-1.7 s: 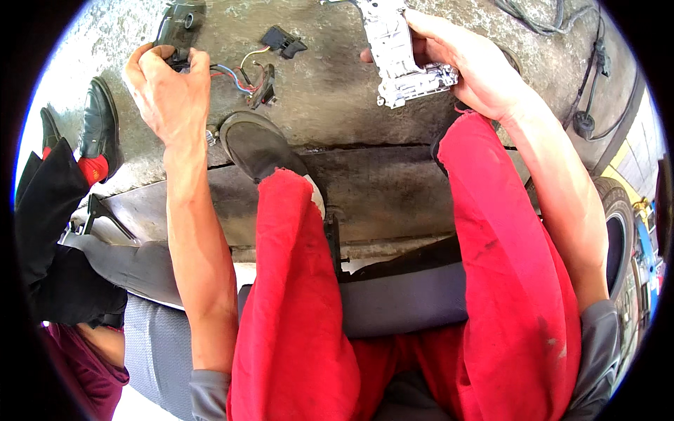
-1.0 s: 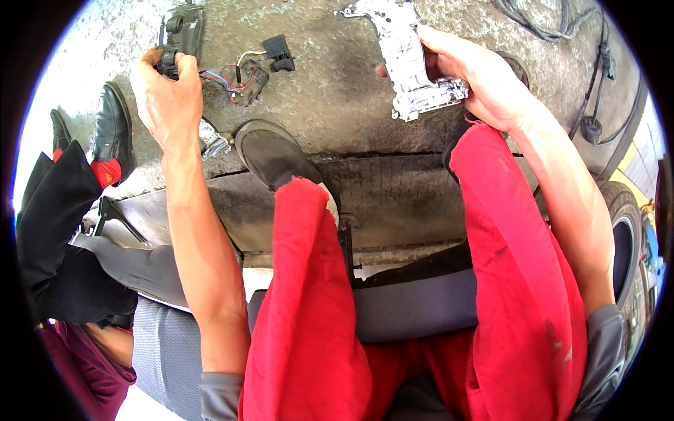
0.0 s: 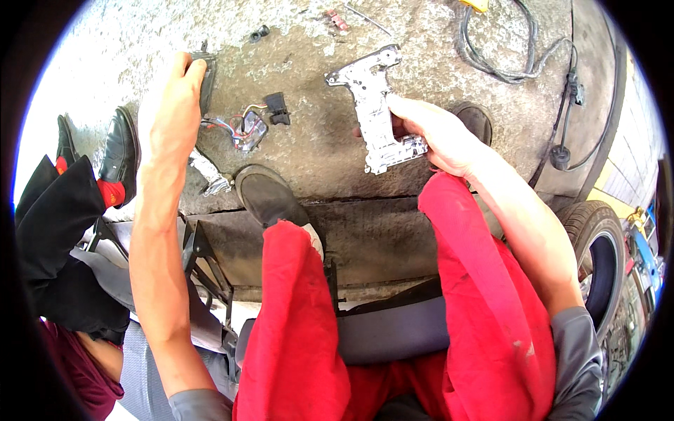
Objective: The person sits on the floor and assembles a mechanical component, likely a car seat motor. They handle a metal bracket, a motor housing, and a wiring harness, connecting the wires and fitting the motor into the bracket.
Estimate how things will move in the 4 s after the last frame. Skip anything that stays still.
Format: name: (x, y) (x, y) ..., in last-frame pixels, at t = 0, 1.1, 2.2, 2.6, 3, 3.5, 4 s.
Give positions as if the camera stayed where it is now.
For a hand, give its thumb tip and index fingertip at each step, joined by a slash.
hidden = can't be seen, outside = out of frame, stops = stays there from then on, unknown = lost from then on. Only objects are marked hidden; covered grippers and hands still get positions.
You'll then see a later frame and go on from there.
silver handle-shaped housing half: (373, 112) (357, 107) (269, 140) stops
dark grey motor housing: (204, 80) (193, 84) (204, 80) (216, 80) (219, 79) stops
small black rubber bushing: (255, 37) (255, 37) (263, 33) (255, 52) (241, 62) (241, 66) (248, 64)
left hand: (192, 81)/(198, 65) (186, 88)/(171, 74) (204, 95)/(196, 90) (228, 96)/(197, 87) (233, 96)/(199, 87) (238, 97)/(200, 86) (239, 97)/(202, 86)
right hand: (390, 97)/(364, 113) (366, 117)/(368, 113) (261, 39)/(259, 33) (253, 59)/(251, 51) (242, 68)/(243, 55) (244, 73)/(241, 59) (250, 71)/(253, 61)

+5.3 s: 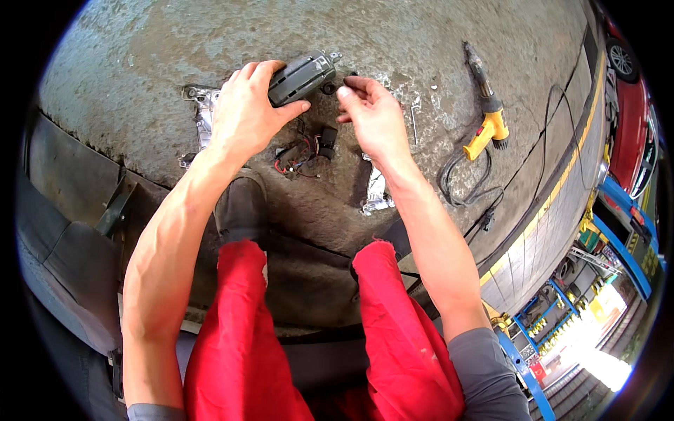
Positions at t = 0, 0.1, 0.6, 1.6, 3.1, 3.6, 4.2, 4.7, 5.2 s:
silver handle-shaped housing half: (376, 184) (376, 184) (376, 184) (376, 184) (376, 184) (376, 184) (376, 184) (406, 191) (403, 182)
dark grey motor housing: (301, 79) (298, 78) (295, 73) (281, 59) (293, 57) (287, 62) stops
small black rubber bushing: (329, 89) (325, 86) (324, 79) (294, 50) (302, 53) hidden hidden hidden hidden
small black rubber bushing: (353, 74) (353, 74) (353, 74) (297, 77) (278, 72) hidden hidden hidden hidden
left hand: (298, 104)/(276, 65) (297, 103)/(275, 65) (296, 95)/(267, 64) (261, 55)/(249, 48) (281, 77)/(276, 58) (255, 97)/(257, 50) (521, 364)/(512, 340) (514, 358)/(497, 334) (304, 193)/(294, 174)
right hand: (339, 89)/(347, 81) (331, 85)/(335, 91) (353, 75)/(358, 77) (300, 85)/(301, 74) (338, 83)/(330, 69) (413, 175)/(413, 166) (381, 196)/(392, 183) (374, 195)/(390, 181) (358, 192)/(377, 178)

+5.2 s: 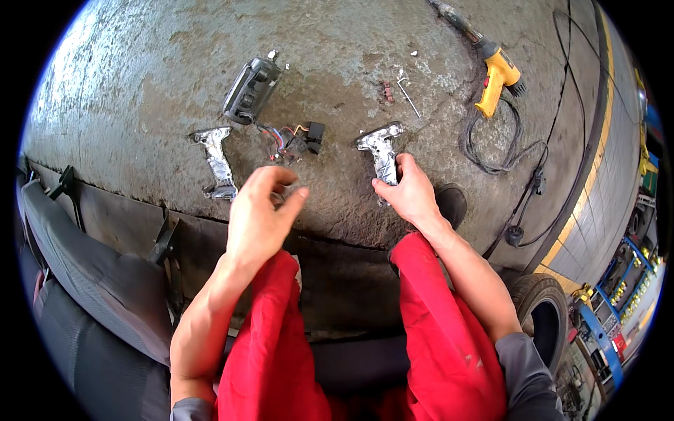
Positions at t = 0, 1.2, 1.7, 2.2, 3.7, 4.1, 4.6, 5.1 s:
silver handle-shaped housing half: (384, 160) (395, 164) (393, 162) (382, 152) (338, 140) (336, 140) (343, 141) (346, 154)
wiring harness with black switch and control board: (292, 141) (306, 135) (312, 124) (294, 140) (329, 166) stops
left hand: (303, 196)/(291, 181) (306, 137)/(317, 128) (300, 129)/(308, 110) (289, 142)/(283, 113) (303, 176)/(309, 149) (307, 177)/(313, 151) (313, 184)/(321, 151) (304, 172)/(301, 149)
right hand: (375, 183)/(395, 164) (382, 187)/(368, 156) (382, 183)/(367, 153) (375, 178)/(360, 146) (330, 204)/(330, 155) (328, 197)/(329, 157) (331, 183)/(327, 159) (340, 166)/(327, 159)

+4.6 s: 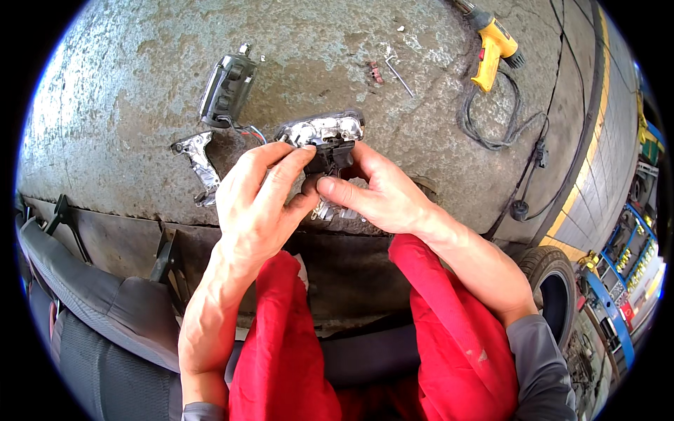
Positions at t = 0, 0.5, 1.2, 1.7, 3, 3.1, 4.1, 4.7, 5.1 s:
silver handle-shaped housing half: (329, 142) (338, 157) (324, 164) (322, 153) (281, 139) (279, 139) (272, 143) (270, 139) (277, 143)
wiring harness with black switch and control board: (324, 163) (319, 161) (294, 155) (288, 155) (260, 150) (258, 150) (258, 151) (261, 150) (261, 161)
left hand: (304, 184)/(307, 150) (292, 174)/(284, 152) (257, 139)/(269, 128) (267, 152)/(287, 141) (261, 181)/(254, 160) (261, 182)/(254, 161) (249, 182)/(250, 157) (256, 177)/(256, 162) (241, 155)/(253, 150)
right hand: (322, 185)/(316, 155) (331, 163)/(316, 155) (333, 144)/(312, 142) (328, 126)/(315, 128) (270, 113)/(275, 130) (269, 114)/(274, 131) (263, 107)/(260, 138) (264, 106)/(263, 136) (258, 110)/(277, 136)

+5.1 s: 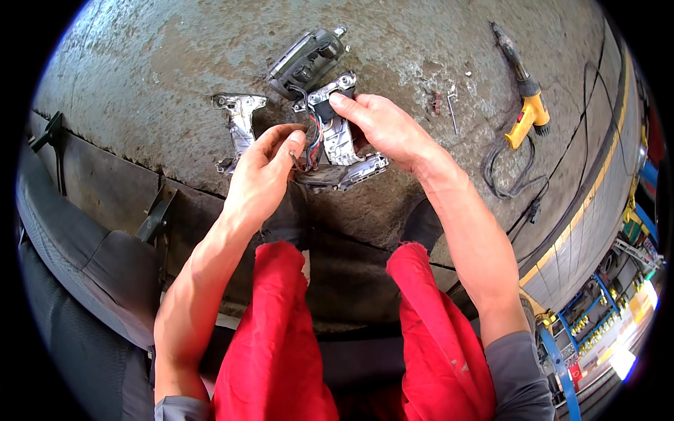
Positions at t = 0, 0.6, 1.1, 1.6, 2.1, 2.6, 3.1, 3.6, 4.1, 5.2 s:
silver handle-shaped housing half: (337, 135) (338, 132) (338, 131) (334, 133) (325, 93) (334, 128) (328, 128) (334, 118) (337, 112) (350, 109)
wiring harness with black switch and control board: (314, 147) (318, 142) (320, 143) (321, 142) (266, 146) (310, 145) (303, 143) (317, 143) (321, 144) (328, 145)
left hand: (299, 134)/(305, 133) (312, 119)/(320, 118) (316, 124)/(324, 119) (317, 125)/(326, 121) (311, 139)/(318, 123) (310, 129)/(318, 122) (308, 126)/(318, 128) (300, 135)/(316, 137) (297, 147)/(311, 138) (321, 173)/(319, 139)
right hand: (334, 96)/(335, 128) (337, 92)/(339, 123) (353, 87)/(339, 113) (360, 91)/(353, 110) (269, 160)/(278, 131) (362, 99)/(359, 106) (356, 112)/(331, 112) (367, 113)/(338, 103) (370, 111)/(339, 101) (372, 121)/(346, 106)

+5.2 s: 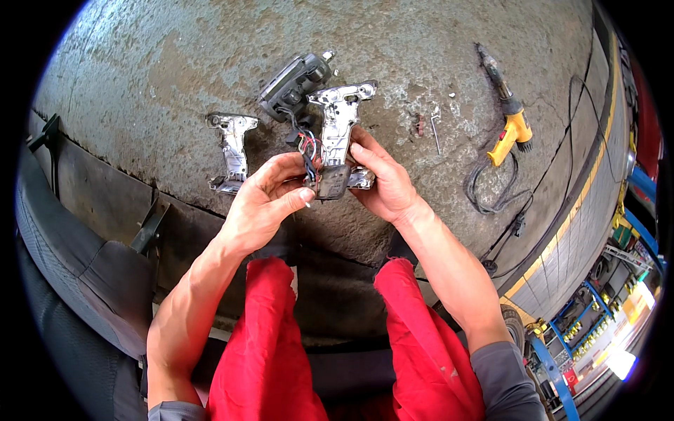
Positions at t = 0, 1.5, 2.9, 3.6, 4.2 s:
silver handle-shaped housing half: (337, 132) (320, 147) (321, 144) (333, 137) (334, 134)
left hand: (309, 193)/(307, 160) (306, 164)/(307, 158) (309, 194)/(317, 174) (308, 211)/(320, 191) (314, 213)/(326, 197)
right hand: (357, 144)/(334, 129) (363, 131)/(319, 155) (360, 134)/(319, 145) (358, 146)/(327, 136) (350, 156)/(325, 143)

